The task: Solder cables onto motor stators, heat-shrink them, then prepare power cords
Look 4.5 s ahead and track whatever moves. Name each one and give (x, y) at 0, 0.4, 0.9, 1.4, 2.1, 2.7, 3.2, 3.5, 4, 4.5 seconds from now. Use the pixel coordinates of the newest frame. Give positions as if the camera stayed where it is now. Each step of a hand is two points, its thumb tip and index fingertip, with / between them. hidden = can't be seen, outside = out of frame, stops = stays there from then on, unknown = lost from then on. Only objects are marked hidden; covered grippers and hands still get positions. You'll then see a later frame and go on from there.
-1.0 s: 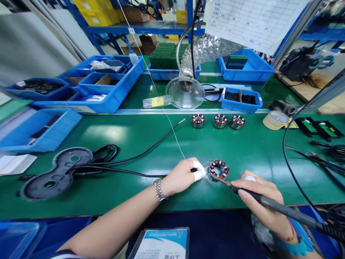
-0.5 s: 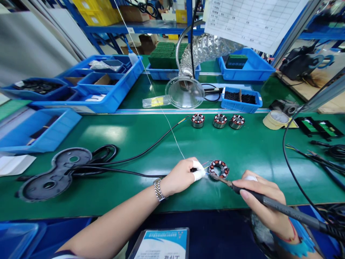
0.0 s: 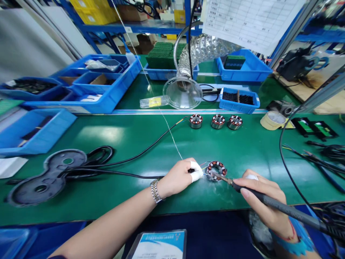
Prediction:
soldering iron: (263, 198) (300, 138) (330, 127) (315, 120) (290, 108) stops
copper-wound motor stator: (216, 171) (216, 171) (216, 171) (216, 171) (223, 183) (223, 186) (218, 177) (220, 179) stops
black cable with colored leads: (134, 175) (135, 176) (172, 176) (172, 176) (109, 177) (107, 178) (126, 177) (132, 177) (135, 176) (136, 177)
thin silver solder wire: (170, 132) (170, 129) (152, 129) stops
left hand: (201, 175)/(201, 181) (202, 172)/(201, 179) (174, 147)/(172, 149) (177, 169)/(183, 158) (186, 165)/(184, 174) (186, 170)/(185, 178) (196, 178)/(195, 184) (203, 172)/(201, 181) (206, 170)/(210, 172) (206, 171)/(210, 170)
right hand: (243, 192)/(234, 185) (283, 133)/(284, 127) (322, 118)/(316, 119) unknown

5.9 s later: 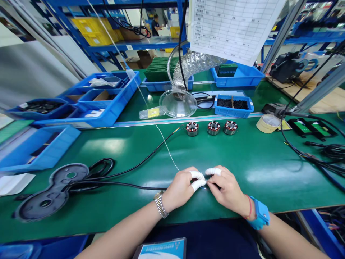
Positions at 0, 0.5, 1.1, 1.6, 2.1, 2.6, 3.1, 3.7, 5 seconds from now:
copper-wound motor stator: (215, 184) (215, 184) (216, 184) (215, 183) (213, 182) (217, 176) stops
black cable with colored leads: (132, 186) (131, 187) (132, 187) (132, 188) (132, 188) (132, 188) (133, 187) (132, 188) (163, 189)
left hand: (203, 181)/(204, 185) (202, 182)/(203, 186) (202, 183)/(205, 183) (201, 181)/(203, 185) (201, 183)/(204, 182) (198, 185)/(202, 186) (203, 185)/(206, 186) (204, 186)/(208, 185) (190, 169)/(193, 162)
right hand: (209, 182)/(209, 186) (210, 182)/(209, 186) (210, 181)/(209, 186) (208, 181)/(203, 180) (208, 179)/(206, 180) (215, 185)/(211, 186) (214, 186)/(210, 185) (211, 185)/(207, 184) (219, 144)/(217, 135)

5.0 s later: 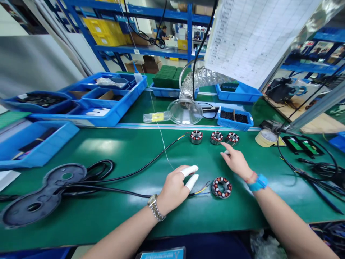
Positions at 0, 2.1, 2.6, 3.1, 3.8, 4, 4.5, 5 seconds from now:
black cable with colored leads: (148, 165) (148, 165) (148, 165) (148, 165) (148, 165) (148, 165) (163, 167) (155, 153)
red heat gun: hidden hidden hidden (285, 101) (263, 112) (262, 113) (257, 115) (241, 115)

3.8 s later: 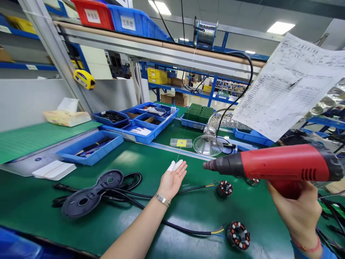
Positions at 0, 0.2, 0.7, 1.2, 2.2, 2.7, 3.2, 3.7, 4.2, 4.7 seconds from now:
black cable with colored leads: (189, 190) (189, 190) (182, 193) (178, 178) stops
red heat gun: (280, 164) (279, 165) (275, 165) (259, 160) (256, 160) (257, 160) (263, 162) (263, 162) (260, 161) (260, 165)
left hand: (175, 162)/(183, 161) (176, 164)/(184, 162) (194, 194)/(195, 192) (188, 176)/(189, 174) stops
right hand: (268, 183)/(290, 175) (268, 184)/(292, 177) (276, 182)/(291, 178) (262, 177)/(275, 170) (261, 176)/(272, 167) (260, 176)/(273, 168) (267, 179)/(282, 170) (266, 179)/(281, 170) (264, 179)/(278, 168) (266, 183)/(279, 173)

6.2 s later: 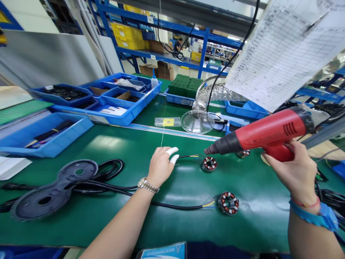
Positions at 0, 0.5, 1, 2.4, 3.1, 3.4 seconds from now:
black cable with colored leads: (170, 206) (141, 202) (128, 199) (129, 197) (128, 199) (127, 199)
black cable with colored leads: (164, 161) (183, 183) stops
red heat gun: (267, 131) (275, 151) (285, 174) (276, 167) (282, 178) (281, 178)
left hand: (176, 155)/(178, 150) (182, 212)/(186, 208) (175, 198)/(178, 191) stops

